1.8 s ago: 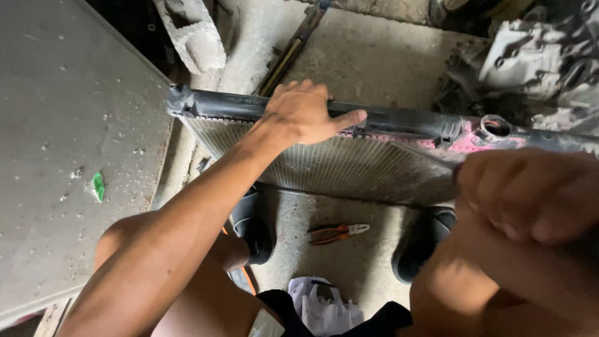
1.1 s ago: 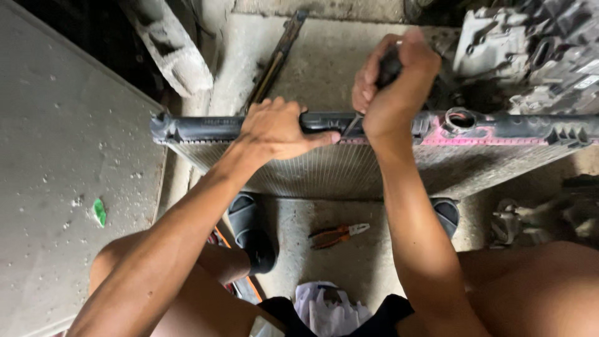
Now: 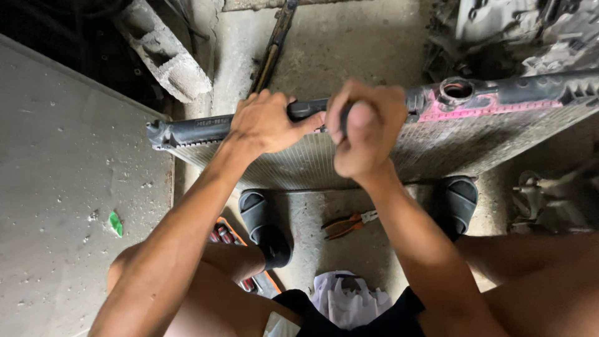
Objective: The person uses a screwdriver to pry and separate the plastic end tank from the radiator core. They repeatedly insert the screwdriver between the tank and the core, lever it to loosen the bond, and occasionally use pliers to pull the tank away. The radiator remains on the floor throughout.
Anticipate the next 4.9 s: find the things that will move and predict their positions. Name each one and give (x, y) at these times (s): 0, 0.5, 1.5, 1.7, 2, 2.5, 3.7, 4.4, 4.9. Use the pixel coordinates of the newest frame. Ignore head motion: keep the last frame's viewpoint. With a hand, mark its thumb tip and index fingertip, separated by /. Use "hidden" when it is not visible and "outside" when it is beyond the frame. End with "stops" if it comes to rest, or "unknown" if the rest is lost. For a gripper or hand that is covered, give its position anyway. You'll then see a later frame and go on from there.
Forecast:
car radiator with black plastic tank: (360, 145) (359, 152) (352, 147) (360, 143) (370, 141) (360, 144) (357, 148) (367, 149) (371, 155)
black and red flathead screwdriver: (344, 120) (337, 57) (334, 77) (330, 41) (330, 72) (364, 92) outside (465, 99) (490, 133)
left hand: (326, 123)/(295, 120) (330, 128)/(294, 123) (332, 118)/(288, 109) (334, 118)/(292, 107) (333, 122)/(287, 111) (331, 114)/(289, 104) (321, 137)/(293, 103) (274, 155)/(290, 99) (266, 191)/(286, 125)
right hand: (366, 111)/(343, 127) outside/(331, 45) (351, 30)/(331, 76) outside/(324, 22) (335, 21)/(326, 66) (399, 65)/(365, 95) (334, 1)/(367, 33) (462, 126)/(456, 86) (497, 144)/(469, 110)

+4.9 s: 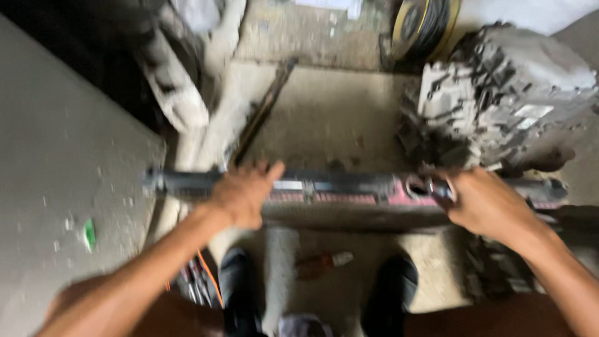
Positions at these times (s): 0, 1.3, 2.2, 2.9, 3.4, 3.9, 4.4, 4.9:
car radiator with black plastic tank: (348, 198) (345, 220) (333, 225) (347, 213) (336, 206) (327, 207) (326, 211) (332, 216)
black and red flathead screwdriver: (442, 192) (477, 228) (407, 210) (386, 220) (382, 231) (374, 220) (367, 162) (377, 179)
left hand: (252, 220)/(278, 164) (255, 257)/(281, 199) (335, 204)/(306, 206) (328, 193)/(296, 202) (332, 184)/(300, 194) (332, 183)/(298, 198) (338, 205)/(301, 193) (342, 210)/(317, 185)
right hand: (447, 201)/(426, 172) (491, 230)/(478, 206) (449, 196)/(409, 212) (419, 213)/(373, 221) (418, 240)/(373, 239) (406, 225)/(367, 231) (403, 134)/(367, 173) (411, 151)/(373, 186)

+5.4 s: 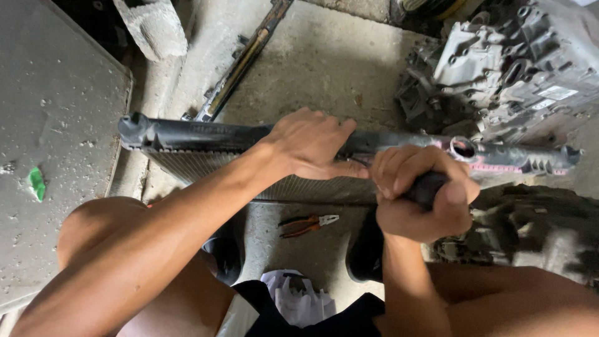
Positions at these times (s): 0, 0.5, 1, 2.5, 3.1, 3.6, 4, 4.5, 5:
car radiator with black plastic tank: (344, 178) (343, 173) (342, 176) (330, 171) (328, 172) (325, 175) stops
black and red flathead screwdriver: (414, 183) (414, 103) (392, 88) (502, 137) (458, 131) (437, 145) (413, 154) (431, 160) (425, 159)
left hand: (363, 177)/(329, 139) (369, 148)/(336, 132) (373, 141)/(340, 135) (358, 123)/(363, 126) (366, 124)/(359, 126) (363, 163)/(360, 149) (356, 163)/(361, 150) (373, 162)/(368, 132) (387, 169)/(365, 130)
right hand: (464, 191)/(402, 188) (473, 67)/(410, 111) (457, 24)/(407, 72) outside/(577, 145) (581, 126)/(520, 132) (540, 141)/(480, 135) (498, 155)/(457, 139) (560, 168)/(458, 169) (517, 153)/(431, 166)

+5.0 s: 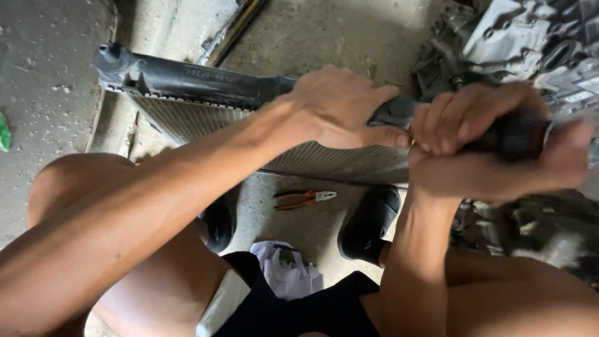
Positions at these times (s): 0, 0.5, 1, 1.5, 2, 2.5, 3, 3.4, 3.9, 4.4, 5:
black and red flathead screwdriver: (463, 140) (469, 70) (472, 106) (451, 144) (448, 151) (445, 94) (437, 67) (446, 62) (444, 118) (453, 72) (461, 105)
left hand: (410, 148)/(386, 100) (413, 115)/(372, 119) (415, 142)/(372, 116) (400, 148)/(389, 92) (392, 149)/(360, 102) (390, 128)/(364, 93) (396, 116)/(360, 104) (402, 129)/(364, 118) (396, 141)/(362, 102) (395, 126)/(367, 101) (398, 134)/(369, 103)
right hand: (590, 144)/(466, 150) (596, 51)/(479, 78) (593, 93)/(486, 117) (587, 157)/(476, 155) (578, 165)/(473, 161) (568, 74)/(462, 97) (559, 18)/(476, 47) outside/(492, 41) (580, 108)/(471, 123) outside/(480, 73) outside/(512, 105)

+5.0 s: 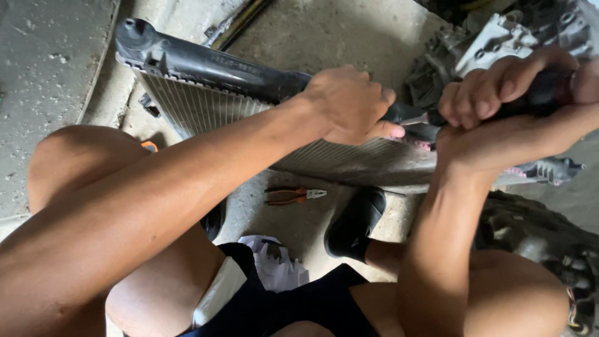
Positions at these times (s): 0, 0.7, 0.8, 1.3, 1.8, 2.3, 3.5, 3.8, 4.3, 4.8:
black and red flathead screwdriver: (468, 110) (424, 118) (433, 114) (438, 79) (428, 74) (457, 98) (436, 81) (454, 114) (453, 142) (445, 114)
left hand: (402, 135)/(374, 104) (383, 147)/(365, 103) (389, 140)/(371, 103) (392, 125)/(356, 114) (400, 120)/(364, 111) (394, 129)/(336, 125) (359, 91)/(338, 112) (375, 83)/(344, 104) (372, 79)/(340, 108) (362, 88)/(331, 112)
right hand: outside/(515, 114) (491, 103)/(431, 116) (514, 105)/(441, 107) (548, 67)/(454, 78) (521, 40)/(454, 65) (584, 67)/(484, 96) (566, 40)/(476, 63) (597, 95)/(503, 113) (586, 156)/(499, 153) (576, 112)/(487, 120)

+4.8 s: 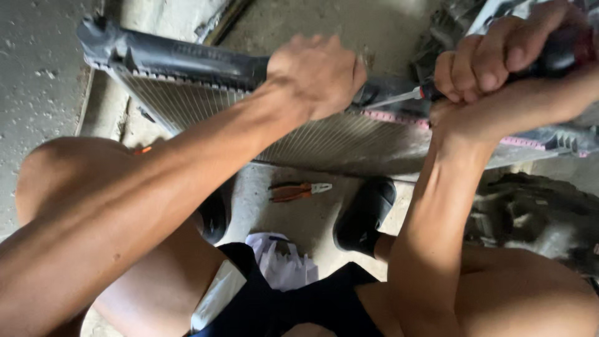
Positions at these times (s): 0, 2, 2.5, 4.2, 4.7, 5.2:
car radiator with black plastic tank: (335, 133) (327, 134) (325, 126) (326, 132) (329, 129) (336, 128)
black and red flathead screwdriver: (454, 84) hidden hidden (428, 39) (477, 89) (431, 120)
left hand: (357, 64)/(326, 95) (391, 102)/(325, 104) (400, 94)/(335, 97) (401, 94)/(343, 91) (392, 91)/(362, 62) (311, 120)/(338, 67)

